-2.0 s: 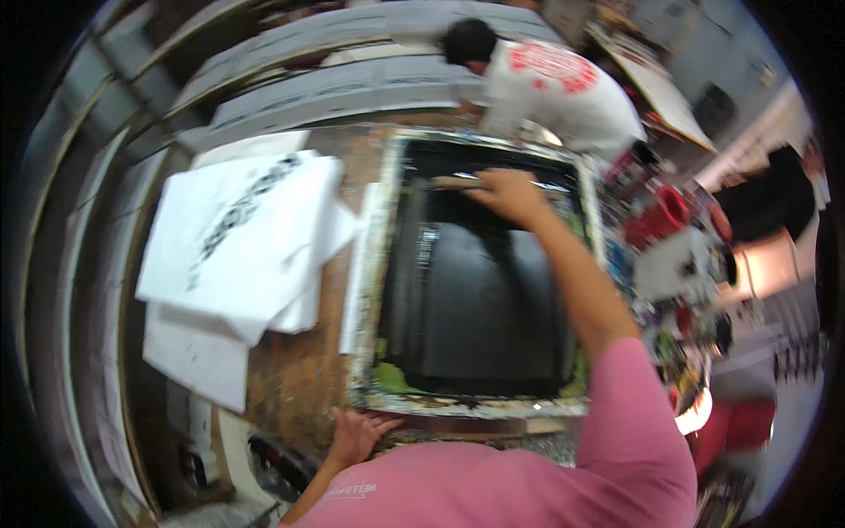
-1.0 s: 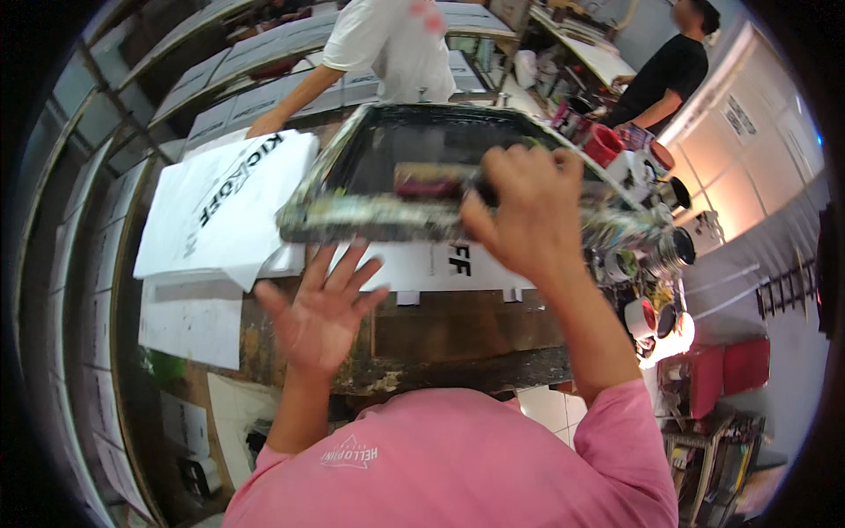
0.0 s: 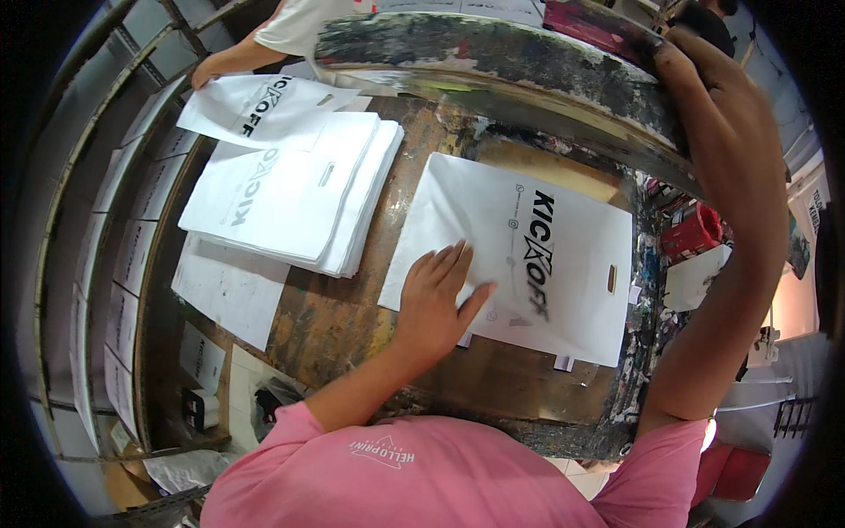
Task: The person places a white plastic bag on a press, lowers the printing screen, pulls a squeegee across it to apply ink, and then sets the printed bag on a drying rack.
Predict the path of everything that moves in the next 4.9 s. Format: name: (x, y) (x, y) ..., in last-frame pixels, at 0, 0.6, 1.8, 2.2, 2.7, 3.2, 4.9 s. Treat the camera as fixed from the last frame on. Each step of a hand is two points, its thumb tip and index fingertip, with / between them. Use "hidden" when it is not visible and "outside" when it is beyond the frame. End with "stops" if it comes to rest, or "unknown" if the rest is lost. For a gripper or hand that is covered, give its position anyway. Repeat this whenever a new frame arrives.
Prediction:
wooden-handled squeegee: (627, 34) (629, 80) (524, 321) (548, 174) (541, 277) (593, 254) (637, 69)
ink-stained printing screen frame: (541, 79) (554, 109) (527, 263) (527, 262) (527, 262) (557, 224) (548, 101)
white KICKOFF plastic bag: (515, 253) (344, 216) (277, 187) stops
white KICKOFF plastic bag: hidden (510, 271) (510, 271) (510, 271) (510, 271) (510, 271) (286, 181)
left hand: (485, 293)/(464, 250) (238, 225)/(230, 189) (357, 349)/(413, 358) (340, 358)/(399, 358) (342, 353)/(403, 356) (354, 339)/(422, 282) (167, 135)/(166, 107)
right hand: (666, 74)/(667, 48) (660, 89)/(678, 99) (498, 334)/(511, 311) (523, 173)/(538, 169) (514, 280)/(534, 268) (582, 269)/(615, 261) (666, 80)/(673, 75)

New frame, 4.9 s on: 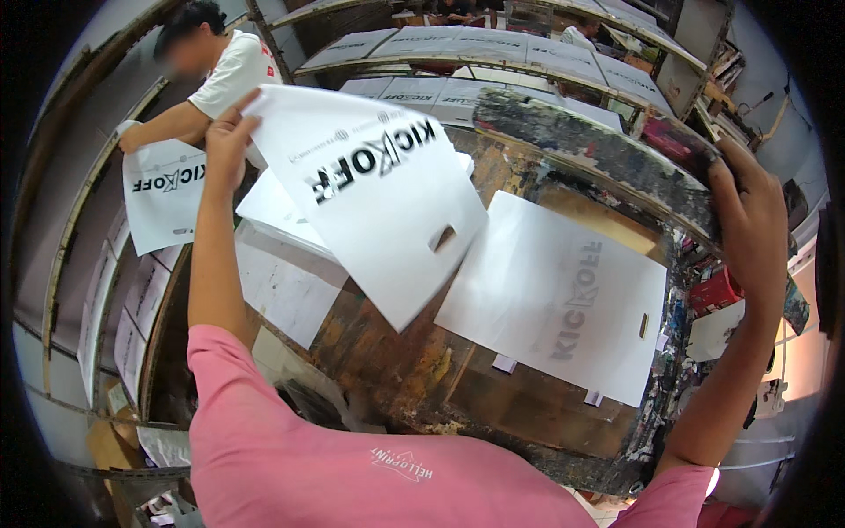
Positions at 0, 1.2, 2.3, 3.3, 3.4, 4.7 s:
wooden-handled squeegee: (693, 149) (566, 388) (576, 240) (670, 198) (671, 191) hidden
ink-stained printing screen frame: (614, 161) (580, 301) (566, 301) (623, 233) (628, 223) (649, 200)
white KICKOFF plastic bag: (370, 191) (353, 207) (353, 207) (353, 207) (353, 207) hidden
white KICKOFF plastic bag: (557, 293) hidden hidden (567, 307) (567, 302) (572, 302)
left hand: (260, 118)/(262, 91) (414, 344)/(467, 366) (375, 363)/(449, 373) (488, 366)/(461, 312) (492, 371)/(466, 316) (495, 263)/(508, 257)
right hand: (714, 162)/(719, 154) (549, 397)/(558, 381) (562, 245)/(571, 236) (675, 216)/(684, 210) (698, 200)/(695, 204) (704, 164)/(709, 210)

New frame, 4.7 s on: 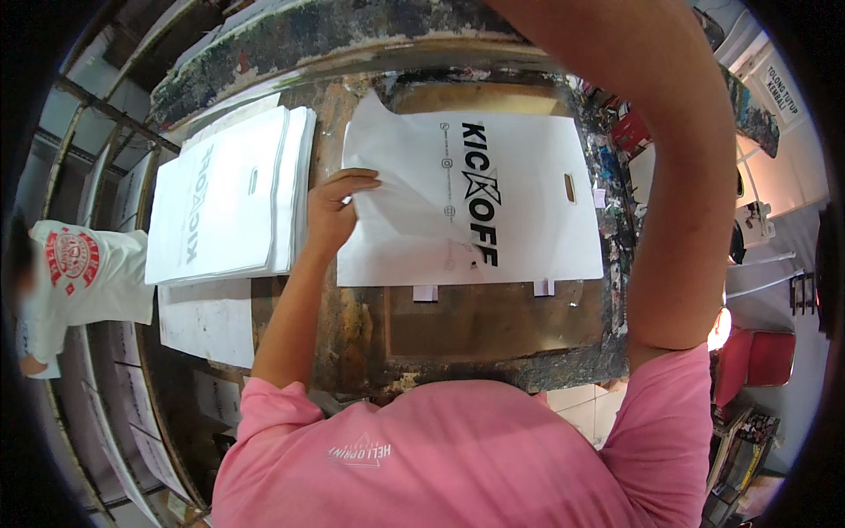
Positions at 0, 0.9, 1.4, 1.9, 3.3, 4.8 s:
wooden-handled squeegee: hidden hidden hidden hidden (479, 174) (460, 98)
ink-stained printing screen frame: (422, 40) (440, 69) (430, 74) (390, 94) (470, 199) (475, 183)
white KICKOFF plastic bag: (469, 195) (465, 189) (342, 228) (259, 242) (205, 309) hidden
left hand: (366, 197)/(375, 184) (342, 215)/(320, 186) (197, 220)/(195, 190) (159, 293)/(153, 271) (325, 341)/(389, 327) (412, 295)/(366, 252)
right hand: outside outside/(517, 27) outside outside (460, 191)/(465, 171) (474, 78)/(538, 106)

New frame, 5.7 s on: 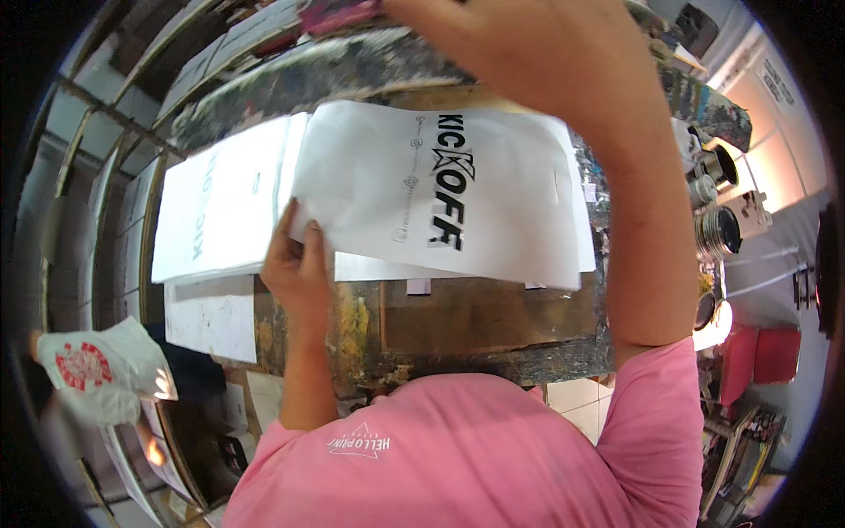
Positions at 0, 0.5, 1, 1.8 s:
wooden-handled squeegee: (376, 11) outside (433, 22) (475, 259)
ink-stained printing screen frame: (442, 69) (347, 80) (353, 97) (460, 194)
white KICKOFF plastic bag: (436, 187) (280, 238) (220, 255) (225, 253)
left hand: (307, 231)/(287, 207) (185, 289)/(170, 269) (260, 273)/(230, 245) (332, 329)/(391, 321)
right hand: outside/(467, 41) outside (467, 24)/outside (458, 278)/(454, 250)

